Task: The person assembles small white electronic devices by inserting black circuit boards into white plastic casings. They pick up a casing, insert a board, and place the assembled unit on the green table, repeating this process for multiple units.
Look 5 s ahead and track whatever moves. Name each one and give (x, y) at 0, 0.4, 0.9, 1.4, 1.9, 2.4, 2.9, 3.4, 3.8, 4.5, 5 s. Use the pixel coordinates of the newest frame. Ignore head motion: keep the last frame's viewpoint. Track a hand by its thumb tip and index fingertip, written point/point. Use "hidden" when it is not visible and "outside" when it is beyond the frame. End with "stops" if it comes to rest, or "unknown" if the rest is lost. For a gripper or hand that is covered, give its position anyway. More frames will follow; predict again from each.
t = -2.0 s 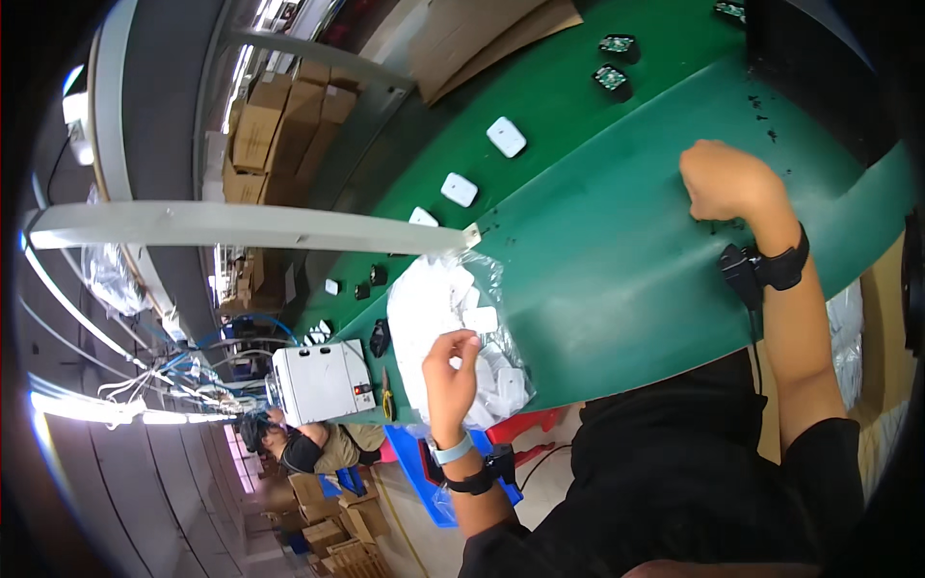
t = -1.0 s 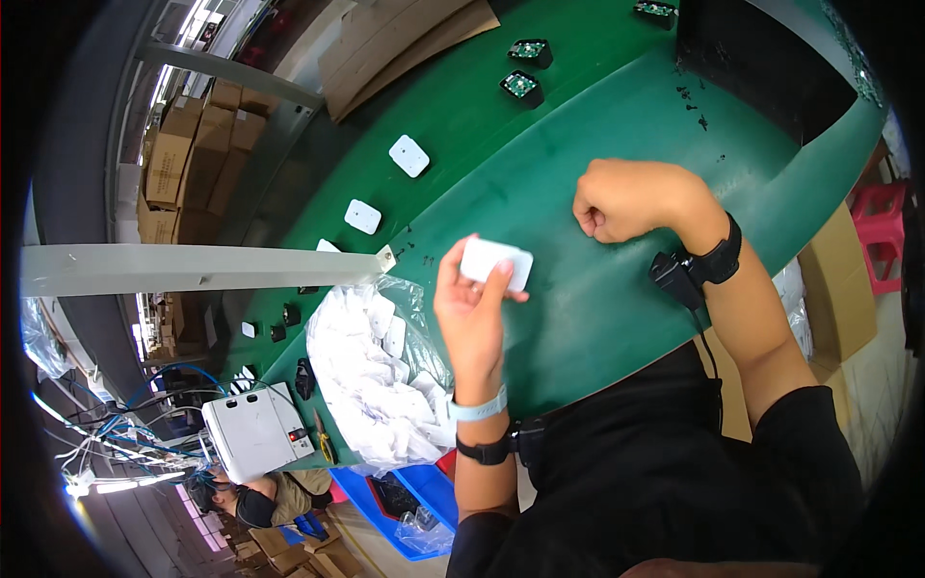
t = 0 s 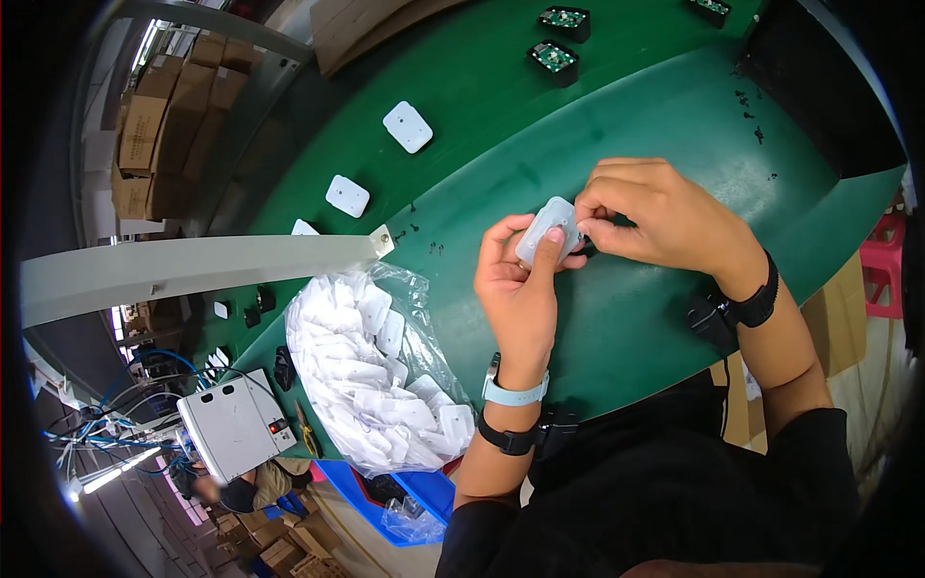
white plastic cover: (549, 233) (549, 233) (548, 232) (551, 230) (554, 236) (561, 256) (559, 212) (542, 221) (578, 213) (545, 212) (536, 213)
black casing with circuit board: (252, 315) (252, 315) (252, 315) (252, 315) (252, 315) (252, 315) (250, 320) (221, 345) (269, 397) (518, 234) (517, 229)
small black button piece: (583, 219) (576, 219) (565, 220) (554, 226) (560, 230) (566, 235) (570, 195) (562, 207) (579, 199) hidden hidden
left hand: (556, 233)/(538, 210) (556, 251)/(533, 198) (553, 248)/(514, 200) (561, 250)/(525, 204) (559, 243)/(541, 207) (513, 314)/(491, 271) (249, 320)/(247, 317) (224, 334)/(230, 344) (272, 416)/(247, 401) (533, 250)/(502, 193) (530, 243)/(501, 190)
right hand: (591, 228)/(600, 217) (577, 231)/(590, 226) (580, 222)/(590, 214) (572, 226)/(584, 218) (575, 241)/(557, 200) (591, 266)/(533, 192) (581, 206)/(549, 165) (579, 222)/(549, 174) (608, 210)/(547, 165) (566, 264)/(531, 191) (556, 265)/(529, 196)

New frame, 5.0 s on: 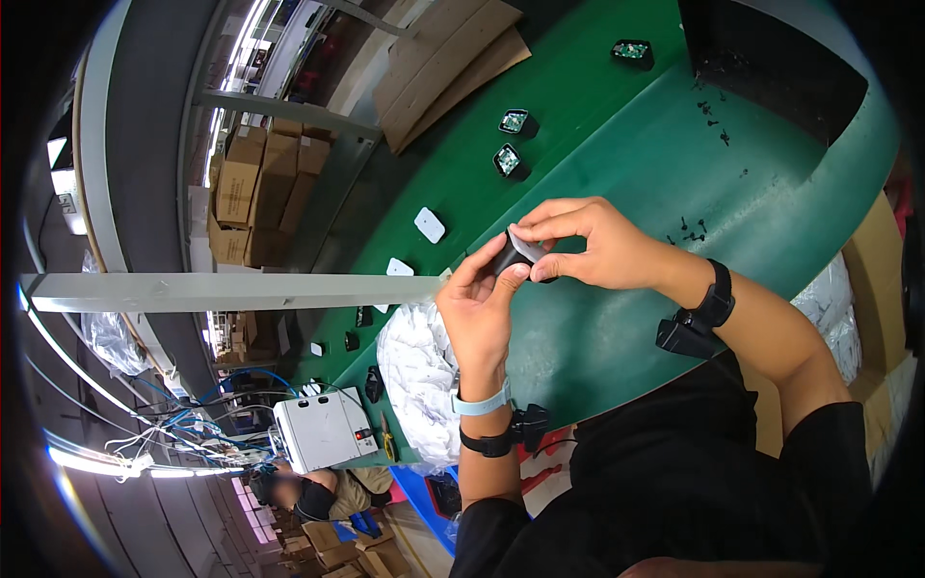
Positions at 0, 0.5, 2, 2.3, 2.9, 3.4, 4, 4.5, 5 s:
white plastic cover: (526, 247) (531, 240) (556, 138) (538, 138) (513, 165) stops
black casing with circuit board: (513, 259) (540, 250) hidden hidden hidden hidden hidden hidden hidden
left hand: (523, 267)/(502, 235) (520, 245)/(510, 227) (553, 217)/(533, 212) (544, 221)/(536, 218) (533, 236)/(530, 233) (529, 238)/(527, 237) (470, 319)/(461, 310) (449, 327)/(439, 320) (453, 332)/(447, 324)
right hand: (535, 279)/(513, 236) (542, 259)/(528, 227) (589, 115)/(580, 92) (579, 109)/(573, 83) (692, 231)/(689, 226) (686, 235)/(689, 231) (602, 247)/(604, 239) (570, 266)/(576, 258) (575, 259)/(579, 254)

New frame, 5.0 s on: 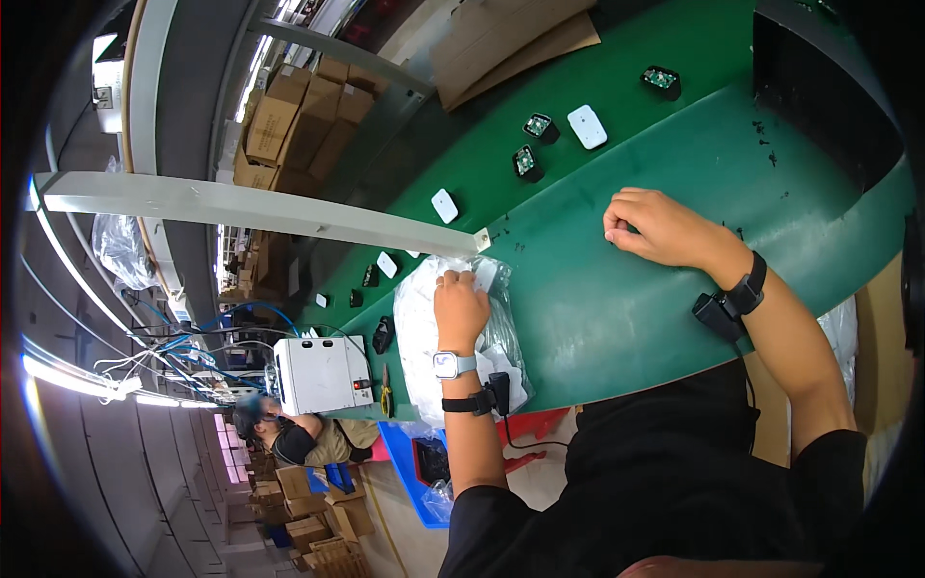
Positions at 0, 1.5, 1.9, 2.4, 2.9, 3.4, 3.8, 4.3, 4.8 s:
white plastic cover: hidden (585, 252) (590, 254) (589, 247) (592, 256) (615, 244) (629, 245) (646, 247) (617, 242)
black casing with circuit board: (356, 298) (356, 298) (356, 298) (356, 298) (356, 298) (356, 298) (351, 306) (332, 313) (301, 327)
small black button piece: hidden (590, 248) (593, 247) (590, 242) (592, 251) (611, 237) (630, 239) (651, 242) (615, 237)
left hand: (476, 292)/(472, 283) (594, 267)/(568, 230) (583, 259)/(563, 233) (589, 255)/(582, 239) (581, 265)/(589, 244) (339, 301)/(340, 299) (354, 310)/(340, 309) (359, 303)/(346, 312) (284, 339)/(288, 320)
right hand: (617, 237)/(621, 234) (604, 252)/(613, 245) (602, 243)/(604, 229) (600, 243)/(588, 220) (603, 277)/(572, 224) (612, 242)/(593, 220) (634, 243)/(618, 224) (659, 249)/(641, 226) (616, 248)/(594, 225)

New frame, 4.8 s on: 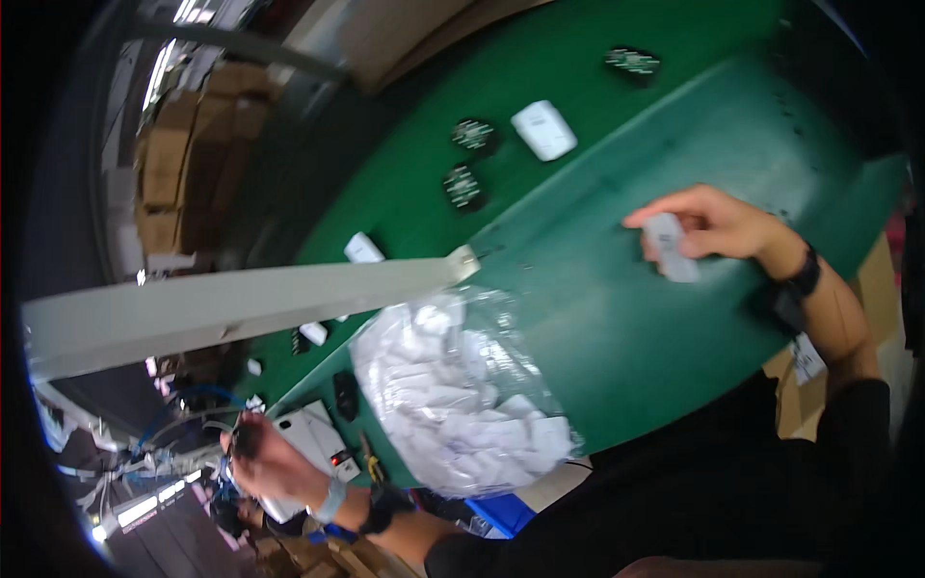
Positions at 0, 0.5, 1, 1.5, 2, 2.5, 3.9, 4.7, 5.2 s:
white plastic cover: (671, 246) (658, 256) (644, 222) (650, 197) (670, 40) (645, 62) stops
black casing with circuit board: (246, 438) (608, 275) (619, 240) (632, 214) hidden hidden hidden hidden hidden
white plastic cover: hidden hidden hidden hidden hidden (503, 352) (613, 216) (638, 235) (642, 238)
left hand: (232, 462)/(226, 435) (632, 283)/(603, 247) (652, 251)/(618, 214) (641, 223)/(611, 194) (549, 365)/(543, 354) (514, 363)/(491, 333) (620, 235)/(611, 226) (630, 238)/(628, 214) (636, 239)/(632, 216)
right hand: (677, 255)/(631, 224) (689, 273)/(638, 219) (689, 265)/(650, 199) (690, 226)/(675, 197) (670, 59)/(671, 35) (789, 202)/(782, 194) (656, 236)/(656, 229) (659, 228)/(661, 219) (654, 232)/(640, 203)

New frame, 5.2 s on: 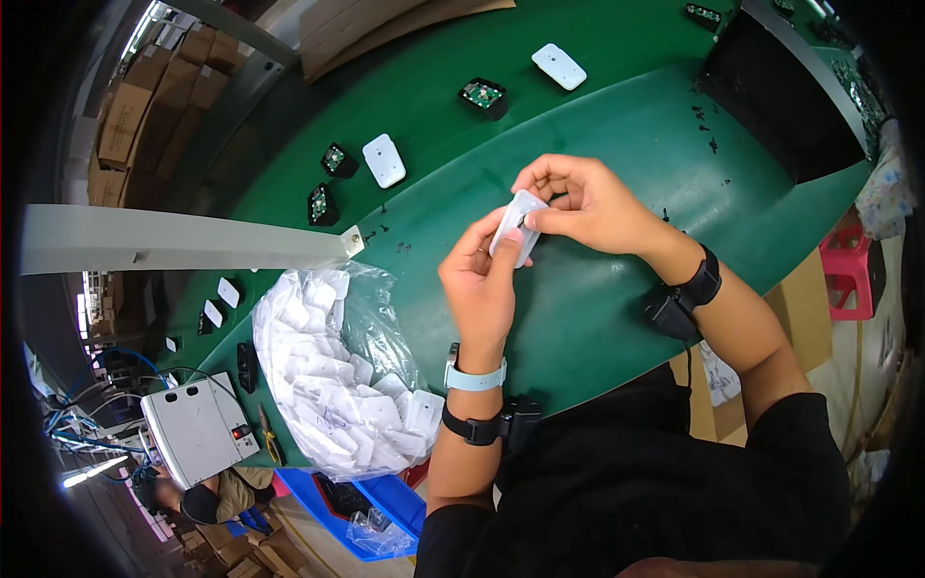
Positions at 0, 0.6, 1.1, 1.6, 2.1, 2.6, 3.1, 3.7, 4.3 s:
white plastic cover: (517, 227) (518, 232) (542, 211) (564, 208) (546, 215) (527, 208) (522, 214) (541, 222) (544, 259)
black casing with circuit board: (205, 324) (205, 324) (205, 324) (211, 315) (199, 328) (174, 357) (513, 340) (523, 337) (523, 337)
small black button piece: (523, 221) hidden hidden (516, 289) (516, 289) (516, 289) (516, 289) (498, 263) (548, 257)
left hand: (510, 226)/(512, 206) (508, 237)/(507, 209) (281, 353)/(275, 337) (211, 324)/(203, 328) (192, 323)/(191, 332) (167, 375)/(170, 351) (490, 349)/(483, 320) (481, 274)/(481, 265) (523, 265)/(524, 252)
right hand: (529, 221)/(520, 193) (539, 264)/(498, 200) (558, 230)/(522, 176) (575, 221)/(549, 179) (555, 239)/(530, 189) (546, 226)/(505, 177) (533, 234)/(493, 180) (559, 236)/(498, 187) (562, 276)/(490, 234)

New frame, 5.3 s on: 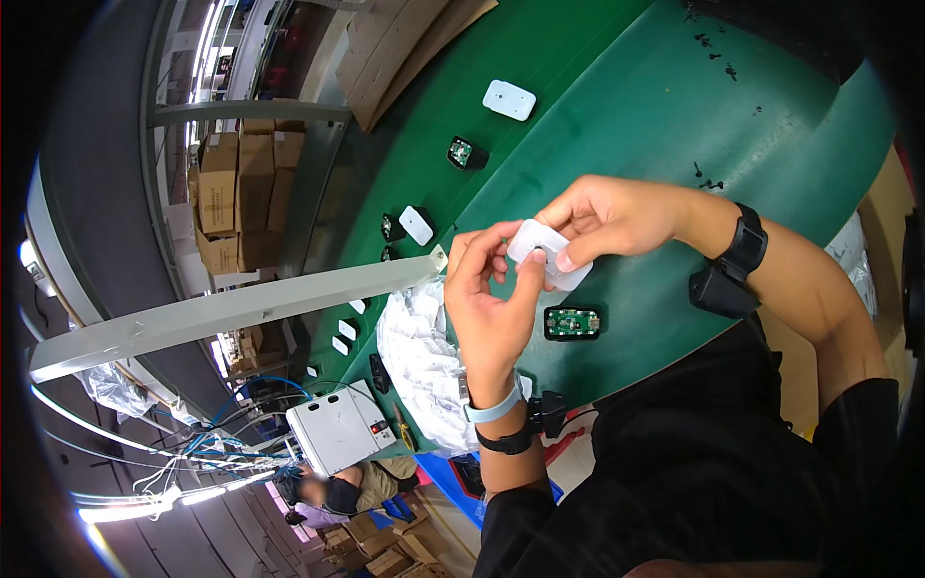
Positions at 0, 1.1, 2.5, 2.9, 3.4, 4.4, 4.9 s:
white plastic cover: (548, 254) (540, 204) (530, 204) (511, 228) (508, 249) (491, 117) (491, 117)
black casing with circuit board: (572, 322) (572, 322) (513, 222) (517, 248) (535, 248) hidden hidden
white plastic cover: hidden hidden hidden hidden hidden (438, 295) (552, 263)
small black button piece: (539, 251) (535, 197) hidden hidden hidden hidden hidden
left hand: (537, 255)/(519, 226) (585, 346)/(536, 289) (533, 225)/(500, 208) (535, 237)/(500, 213) (528, 235)/(513, 216) (461, 324)/(454, 302) (575, 285)/(542, 233)
right hand: (558, 263)/(521, 263) (547, 202)/(519, 184) (542, 230)/(514, 204) (551, 274)/(518, 223) (560, 255)/(531, 226) (659, 100)/(652, 87) (708, 165)/(707, 162)

